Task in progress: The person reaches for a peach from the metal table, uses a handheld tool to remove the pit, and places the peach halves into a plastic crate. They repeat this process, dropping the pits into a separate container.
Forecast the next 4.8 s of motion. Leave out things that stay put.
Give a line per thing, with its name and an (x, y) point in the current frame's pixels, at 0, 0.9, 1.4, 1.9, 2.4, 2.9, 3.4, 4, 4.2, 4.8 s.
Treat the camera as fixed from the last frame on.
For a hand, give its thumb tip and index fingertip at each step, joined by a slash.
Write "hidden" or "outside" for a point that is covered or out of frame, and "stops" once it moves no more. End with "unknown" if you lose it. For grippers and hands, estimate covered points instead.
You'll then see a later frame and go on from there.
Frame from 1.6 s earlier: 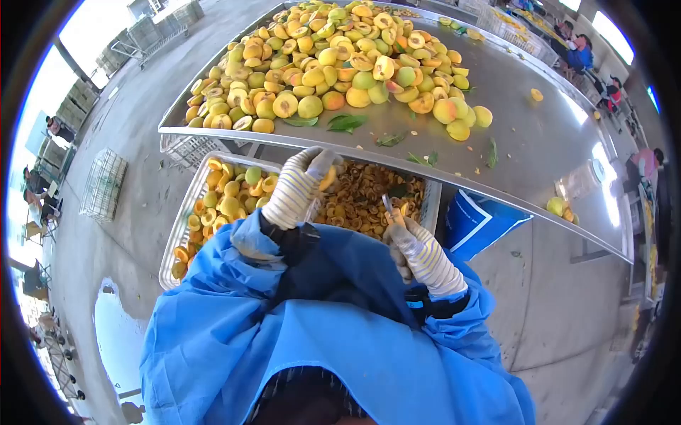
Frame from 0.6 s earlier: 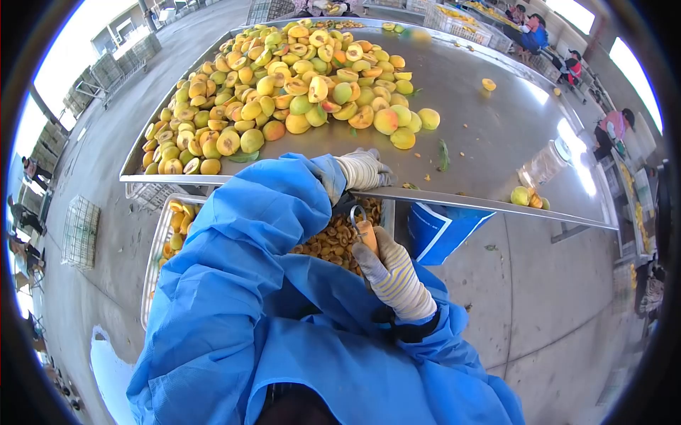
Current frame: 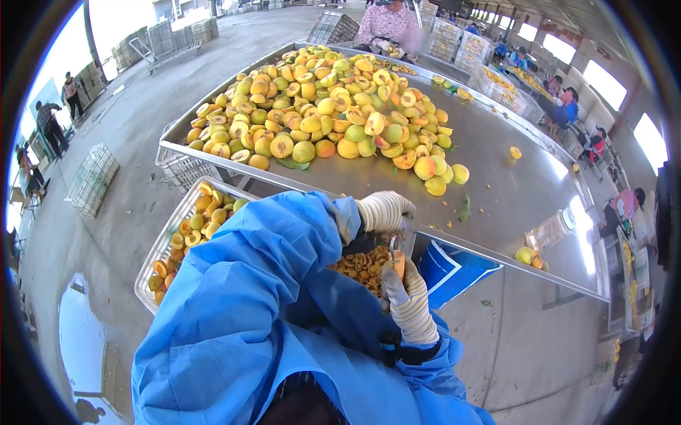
wooden-handled pitting tool: (398, 259) (428, 226) (413, 217) (427, 225) (427, 234) (370, 245) (351, 257) (354, 265) (358, 263) (358, 256)
yellow peach half: hidden hidden hidden hidden (406, 154) (358, 231) (343, 243) (353, 238) (355, 238) (357, 227)
left hand: (409, 229)/(407, 221) (369, 88)/(352, 79) (369, 129)/(366, 128) (390, 143)/(382, 138) (412, 158)/(407, 145) (344, 204)/(365, 213) (334, 206)/(358, 232) (352, 215)/(368, 226) (355, 210)/(373, 223) (350, 200)/(368, 209)
right hand: (387, 269)/(385, 273) (417, 228)/(418, 225) (402, 219)/(403, 217) (415, 228)/(414, 226) (415, 240)/(413, 238) (363, 260)/(374, 256) (346, 269)/(346, 277) (363, 255)/(347, 277) (371, 252)/(354, 273) (375, 249)/(356, 269)

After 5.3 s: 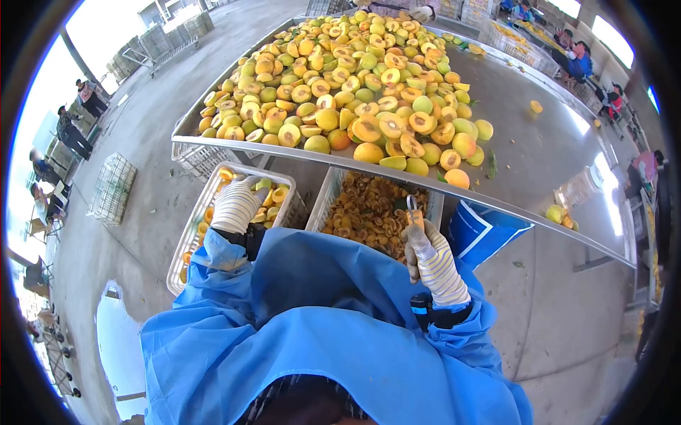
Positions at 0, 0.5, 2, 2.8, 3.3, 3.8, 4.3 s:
wooden-handled pitting tool: (415, 217) (414, 216) (395, 226) (395, 232) (415, 214) (408, 218) (419, 213)
yellow peach half: (366, 130) (368, 126) (394, 206) (397, 207) (366, 187) hidden hidden
left hand: (265, 191)/(256, 180) (377, 132)/(357, 120) (384, 178)/(400, 183) (391, 172)/(410, 188) (364, 159)/(373, 159) (287, 169)/(278, 154) (423, 143)/(401, 129)
right hand: (415, 224)/(405, 236) (412, 225)/(406, 236) (398, 227)/(387, 249) (406, 224)/(391, 244) (416, 217)/(405, 229) (402, 230)/(403, 236) (413, 226)/(412, 231)

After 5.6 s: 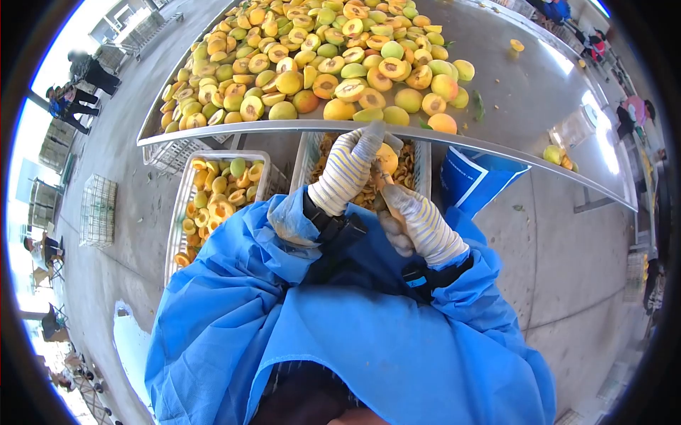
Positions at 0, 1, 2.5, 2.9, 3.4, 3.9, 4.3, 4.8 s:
wooden-handled pitting tool: (384, 185) (398, 177) (396, 174) (388, 180) stops
yellow peach half: (383, 160) (278, 137) hidden hidden hidden hidden hidden hidden
yellow peach half: (350, 89) (350, 89) (383, 155) (375, 164) stops
left hand: (378, 124)/(395, 147) (295, 136)/(279, 126) (363, 125)/(384, 121) (359, 142)/(375, 132) (364, 130)/(377, 138) (363, 129)/(376, 135) (358, 127)/(368, 129) (354, 130)/(370, 134)
right hand: (390, 184)/(379, 206) (397, 189)/(397, 199) (391, 192)/(398, 188) (386, 197)/(401, 184) (380, 199)/(392, 187) (380, 201)/(395, 189) (379, 200)/(391, 187) (373, 200)/(376, 192)

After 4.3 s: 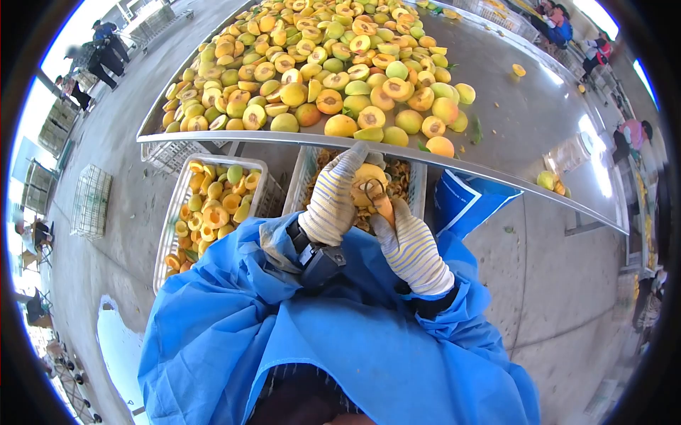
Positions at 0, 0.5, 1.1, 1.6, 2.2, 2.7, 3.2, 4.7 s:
wooden-handled pitting tool: (382, 204) (381, 201) (386, 214) (381, 219) (376, 214) (383, 225) (381, 229) (404, 196)
yellow peach half: (368, 184) (372, 181) (381, 189) (378, 191) (380, 192) (387, 193) (384, 198) hidden
left hand: (361, 147)/(369, 149) (356, 150)/(371, 154) (380, 155)/(390, 171) (383, 157)/(392, 176) (377, 157)/(392, 173) (397, 166)/(402, 177) (394, 163)/(400, 184) (350, 131)/(342, 114)
right hand: (374, 220)/(387, 207) (369, 219)/(371, 211) (391, 210)/(380, 237) (386, 212)/(377, 240) (379, 211)/(373, 226) (391, 209)/(376, 234) (383, 213)/(373, 233) (399, 209)/(399, 215)

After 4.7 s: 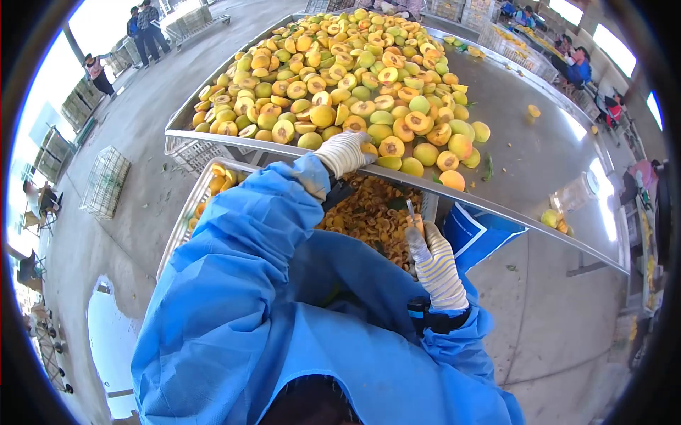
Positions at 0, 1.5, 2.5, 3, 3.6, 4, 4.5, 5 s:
wooden-handled pitting tool: (415, 220) (395, 227) (393, 229) (390, 242) (459, 184) hidden hidden hidden
large orange-yellow peach half: (367, 151) (385, 213) (384, 211) (387, 217) (236, 184) (232, 218) (232, 218) hidden
left hand: (371, 157)/(366, 140) (383, 182)/(399, 196) (383, 176)/(398, 193) (387, 182)/(405, 203) (223, 168)/(230, 166) (179, 243)/(180, 246) (233, 216)/(233, 198) (199, 226)/(198, 225)
right hand: (410, 231)/(409, 237) (391, 238)/(405, 236) (396, 229)/(386, 248) (405, 230)/(385, 252) (387, 222)/(393, 215) (338, 241)/(348, 237) (333, 245)/(344, 242) (329, 243)/(341, 240)

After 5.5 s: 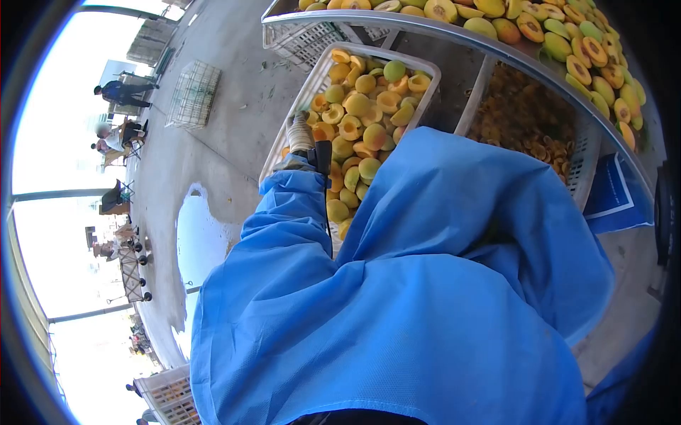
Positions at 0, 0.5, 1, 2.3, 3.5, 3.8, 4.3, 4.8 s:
wooden-handled pitting tool: hidden hidden hidden (624, 163) (594, 165) (606, 179) (596, 168) (620, 178)
yellow peach half: hidden hidden hidden (593, 95) (603, 143) (611, 145) (596, 143) (586, 127)
left hand: (302, 110)/(304, 111) (403, 39)/(408, 32) (539, 25)/(526, 8) (593, 59)/(593, 69) (612, 104)/(608, 135) (620, 102)/(618, 138) (601, 101)/(602, 135) (579, 66)/(599, 100)
right hand: (484, 157)/(496, 159) (510, 129)/(517, 134) unknown

